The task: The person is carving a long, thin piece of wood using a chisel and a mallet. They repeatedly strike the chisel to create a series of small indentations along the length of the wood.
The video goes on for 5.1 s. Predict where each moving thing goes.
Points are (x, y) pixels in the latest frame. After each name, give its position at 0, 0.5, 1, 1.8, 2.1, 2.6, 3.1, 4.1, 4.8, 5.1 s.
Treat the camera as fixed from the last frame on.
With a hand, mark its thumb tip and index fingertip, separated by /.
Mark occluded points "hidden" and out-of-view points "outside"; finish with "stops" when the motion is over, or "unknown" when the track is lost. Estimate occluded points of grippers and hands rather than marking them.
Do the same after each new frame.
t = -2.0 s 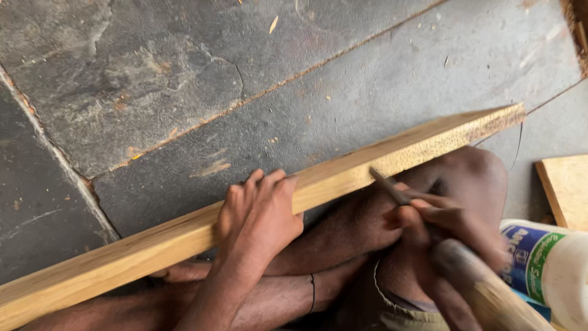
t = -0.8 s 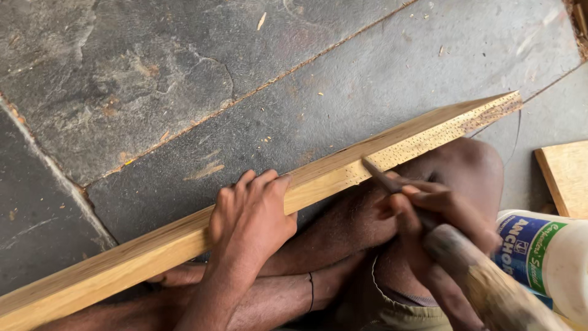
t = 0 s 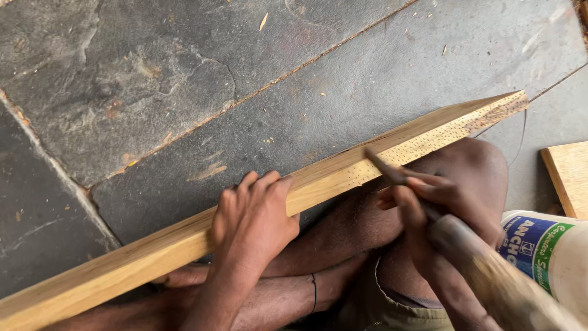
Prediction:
wooden-handled chisel: (448, 234) (506, 285) (460, 232) (456, 252) (509, 299) (453, 263) (490, 257) (448, 268) (475, 290) (449, 269)
left hand: (288, 217)/(282, 180) (290, 209)/(283, 185) (289, 214)/(283, 183) (293, 215)/(285, 180) (290, 210)/(286, 182) (291, 213)/(287, 177) (298, 206)/(290, 182) (299, 198)/(292, 174) (281, 201)/(279, 177) (282, 198)/(282, 181)
right hand: (424, 209)/(424, 199) (445, 209)/(445, 200) (432, 209)/(434, 199) (427, 210)/(429, 198) (444, 228)/(454, 206) (408, 216)/(419, 211) (428, 223)/(444, 199) (423, 224)/(418, 210) (424, 242)/(435, 238) (403, 228)/(410, 223)

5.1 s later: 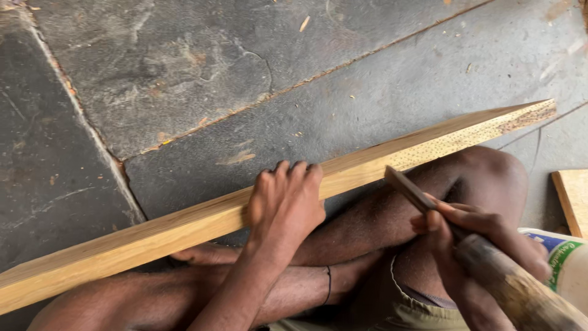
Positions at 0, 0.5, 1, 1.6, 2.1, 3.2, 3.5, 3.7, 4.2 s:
wooden-handled chisel: (475, 254) (514, 271) (533, 284) (444, 240) (447, 228) (509, 286) (514, 278) (448, 250) (456, 242)
right hand: (432, 216)/(440, 211) (452, 218)/(460, 209) (438, 218)/(448, 206) (405, 205)/(412, 195) (410, 190)/(420, 184) (412, 202)/(418, 192) (431, 211)/(438, 201) (416, 206)/(422, 198) (419, 206)/(428, 200)

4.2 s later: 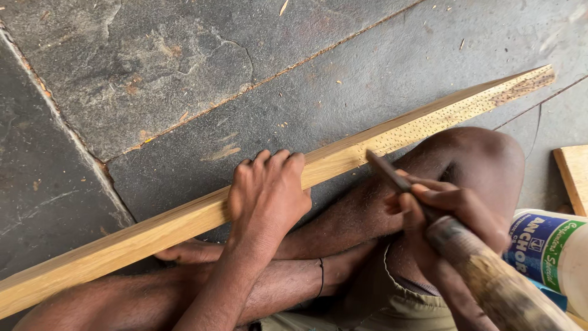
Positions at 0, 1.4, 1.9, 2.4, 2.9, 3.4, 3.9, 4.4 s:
wooden-handled chisel: (447, 235) (533, 296) (494, 263) (450, 231) (482, 237) (535, 267) (456, 224) (453, 217)
right hand: (409, 198)/(418, 191) (497, 191)/(455, 179) (415, 198)/(423, 173) (408, 188)/(418, 184) (447, 186)/(459, 185) (472, 190)/(486, 179) (425, 180)/(434, 176) (417, 172)/(430, 169)

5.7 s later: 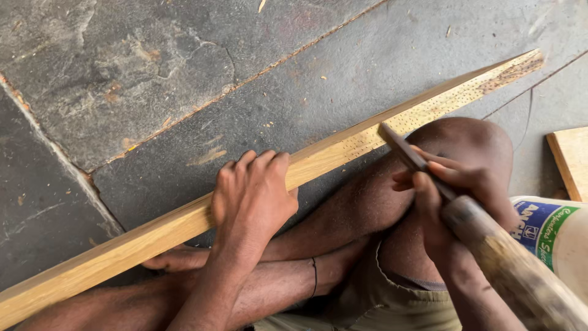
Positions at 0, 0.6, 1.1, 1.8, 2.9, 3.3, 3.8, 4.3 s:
long wooden plank: (270, 181) (266, 176) (275, 173) (281, 167) (283, 164) stops
wooden-handled chisel: (465, 216) (495, 236) (450, 201) (429, 205) (509, 232) (484, 211) (517, 231) (468, 216)
left hand: (290, 187)/(278, 168) (313, 162)/(293, 116) (312, 172)/(291, 146) (312, 170)/(293, 151) (312, 168)/(292, 152) (312, 168)/(292, 149) (310, 168)/(290, 148) (312, 167)/(291, 144)
right hand: (425, 176)/(441, 171) (442, 204)/(452, 184) (409, 172)/(421, 171) (392, 179)/(401, 177) (462, 175)/(456, 154) (456, 176)/(451, 159) (476, 163)/(459, 146) (436, 150)/(431, 139)

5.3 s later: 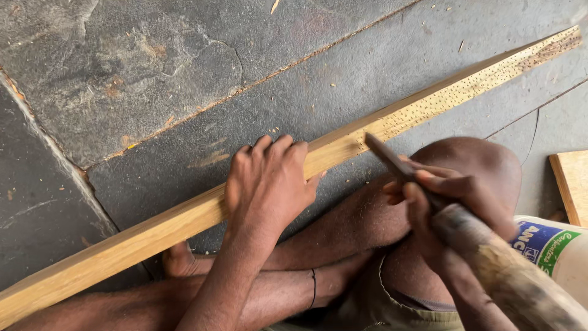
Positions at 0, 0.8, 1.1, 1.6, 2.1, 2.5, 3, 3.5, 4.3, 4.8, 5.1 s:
wooden-handled chisel: (456, 225) (459, 225) (460, 225) (454, 221) (458, 212) (463, 208) (494, 232) (542, 270) (548, 278) (503, 249) (554, 264)
right hand: (423, 186)/(426, 167) (422, 179)/(429, 174) (433, 189)/(440, 186) (406, 180)/(410, 167) (421, 170)/(430, 163) (423, 160)/(437, 155) (460, 175)/(470, 166) (473, 186)/(485, 180) (457, 214)/(462, 193) (443, 190)/(448, 181) (451, 188)/(457, 177)

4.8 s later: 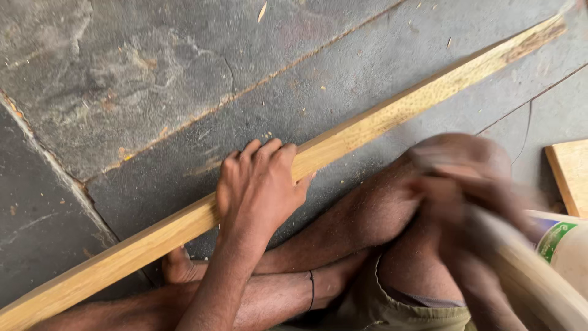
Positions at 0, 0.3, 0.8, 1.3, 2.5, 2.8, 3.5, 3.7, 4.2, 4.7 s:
long wooden plank: (283, 171) (280, 176) (283, 171) (280, 174) (282, 176) (284, 171) (276, 177) (266, 178) (263, 185) (263, 185)
wooden-handled chisel: (487, 232) (537, 243) (521, 239) (459, 207) (454, 200) (511, 231) (503, 208) (526, 221) (562, 252) (437, 246)
left hand: (307, 180)/(287, 153) (307, 179)/(285, 157) (311, 179)/(287, 156) (309, 180)/(284, 159) (309, 181)/(288, 152) (308, 178)/(287, 154) (310, 173)/(287, 158) (309, 171)/(287, 157) (327, 138)/(274, 140) (297, 74)/(283, 76)
right hand: (427, 177)/(431, 169) (435, 175)/(440, 164) (420, 166)/(428, 155) (410, 158)/(417, 158) (411, 156)/(423, 148) (468, 163)/(473, 141) (449, 152)/(463, 146) (472, 162)/(504, 161) (490, 207)/(507, 193) (397, 198)/(399, 187)

